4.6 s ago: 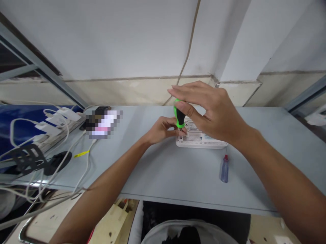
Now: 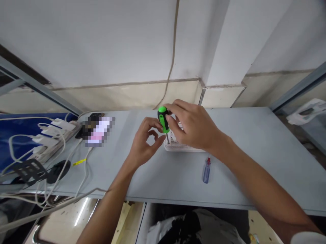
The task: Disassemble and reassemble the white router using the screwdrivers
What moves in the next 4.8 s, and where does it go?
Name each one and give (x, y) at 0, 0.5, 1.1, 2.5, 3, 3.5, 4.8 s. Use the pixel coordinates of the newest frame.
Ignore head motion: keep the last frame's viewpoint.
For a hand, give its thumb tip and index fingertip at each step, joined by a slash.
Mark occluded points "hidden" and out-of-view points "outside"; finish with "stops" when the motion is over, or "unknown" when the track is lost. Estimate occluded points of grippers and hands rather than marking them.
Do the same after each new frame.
green and black screwdriver: (166, 129) (164, 132) (167, 132) (320, 156) (215, 149) stops
left hand: (166, 137)/(162, 130) (172, 138)/(166, 137) (163, 148)/(162, 141) unknown
right hand: (167, 117)/(162, 115) (165, 119)/(155, 112) (161, 122)/(158, 121) (323, 124)/(319, 111) (278, 177)/(268, 168) (232, 215)/(222, 200) (209, 124)/(204, 127)

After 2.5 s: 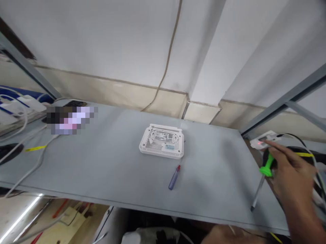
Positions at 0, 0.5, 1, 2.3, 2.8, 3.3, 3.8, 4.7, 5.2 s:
white router: (162, 142) (162, 142) (162, 142) (162, 142) (162, 142) (162, 142) (162, 142) (157, 135) (160, 136)
green and black screwdriver: (265, 174) (188, 159) stops
small blue screwdriver with red collar: (177, 171) (177, 171) (177, 171) (177, 171) (177, 171) (177, 171) (177, 171) (177, 171) (174, 186)
right hand: (270, 148)/(269, 137) (233, 190)/(226, 181) (185, 222)/(180, 207) (189, 134)/(184, 136) unknown

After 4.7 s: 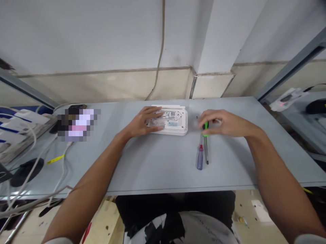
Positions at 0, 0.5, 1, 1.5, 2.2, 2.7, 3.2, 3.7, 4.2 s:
small blue screwdriver with red collar: (201, 150) (202, 163) (199, 156) (180, 150) (160, 143) (182, 148) (186, 138) (192, 126) (186, 131)
left hand: (162, 128)/(164, 114) (165, 130)/(166, 116) (165, 130)/(165, 116) (165, 130)/(165, 115) (164, 130)/(168, 116) (153, 118)/(157, 111) (156, 115)/(156, 111) stops
right hand: (201, 133)/(197, 131) (202, 166)/(187, 174) (211, 166)/(200, 165) (199, 140)/(199, 137) (179, 145)/(165, 142) (192, 123)/(188, 119) (188, 140)/(181, 139) (193, 128)/(188, 127) (188, 131)/(187, 133)

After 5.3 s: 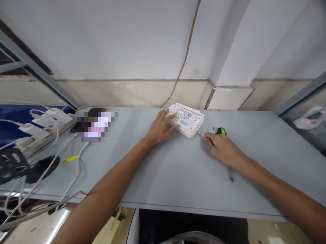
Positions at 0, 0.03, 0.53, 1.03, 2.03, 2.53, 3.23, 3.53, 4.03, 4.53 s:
white router: (185, 120) (186, 120) (185, 119) (186, 119) (184, 121) (187, 121) (178, 119) stops
small blue screwdriver with red collar: (207, 138) (208, 137) (218, 123) (216, 124) (212, 118) (210, 115) (208, 127) (207, 130) (203, 127) (192, 135)
left hand: (178, 125)/(176, 115) (179, 126)/(176, 115) (179, 126)/(176, 113) (178, 127)/(176, 116) (176, 127)/(177, 118) (175, 124)/(175, 122) (183, 134)/(184, 120) stops
right hand: (208, 140)/(204, 145) (206, 138)/(203, 145) (215, 126)/(214, 130) (215, 125)/(213, 130) (203, 120)/(203, 115) (209, 118)/(208, 117) (203, 128)/(202, 129) (203, 130)/(201, 132) (200, 127)/(198, 132) (199, 143)/(197, 145)

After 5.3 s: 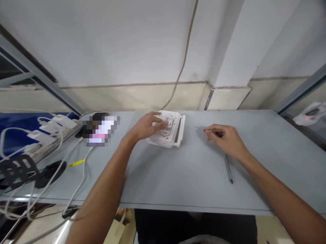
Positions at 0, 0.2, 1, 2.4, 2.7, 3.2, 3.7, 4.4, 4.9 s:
white router: (167, 129) (164, 134) (172, 138) (175, 140) (179, 135) (177, 135) (175, 136) stops
small blue screwdriver with red collar: (210, 131) (205, 130) (191, 150) (198, 148) (197, 145) (209, 134) (205, 135) (204, 137) (199, 134)
left hand: (169, 123)/(169, 125) (175, 130)/(165, 112) (171, 125)/(174, 123) (167, 125)/(173, 123) (170, 122)/(175, 121) (180, 135)/(181, 121) (180, 136)/(182, 125) stops
right hand: (206, 132)/(204, 134) (202, 133)/(201, 131) (187, 152)/(183, 151) (194, 144)/(191, 146) (195, 144)/(195, 148) (207, 133)/(204, 134) (203, 135)/(201, 135) (202, 135)/(198, 135) (198, 133)/(199, 138)

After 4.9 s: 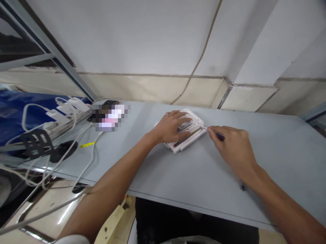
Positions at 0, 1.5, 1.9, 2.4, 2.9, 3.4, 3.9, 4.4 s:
white router: (182, 131) (186, 129) (183, 129) (172, 123) (179, 122) (181, 128) (187, 133) (188, 132)
small blue screwdriver with red collar: (211, 131) (219, 131) (216, 132) (224, 126) (217, 132) (229, 130) (226, 139) (226, 139)
left hand: (190, 134)/(194, 121) (190, 129)/(192, 120) (188, 131)/(186, 113) (176, 125)/(181, 120) (178, 111)/(176, 105) (185, 118)/(186, 107) (191, 127)/(190, 112) (192, 127)/(194, 116)
right hand: (211, 129)/(210, 135) (217, 127)/(211, 134) (212, 132)/(207, 133) (218, 129)/(218, 130) (214, 133)/(209, 134) (225, 130)/(221, 131) (220, 138)/(216, 140) (221, 137)/(216, 140)

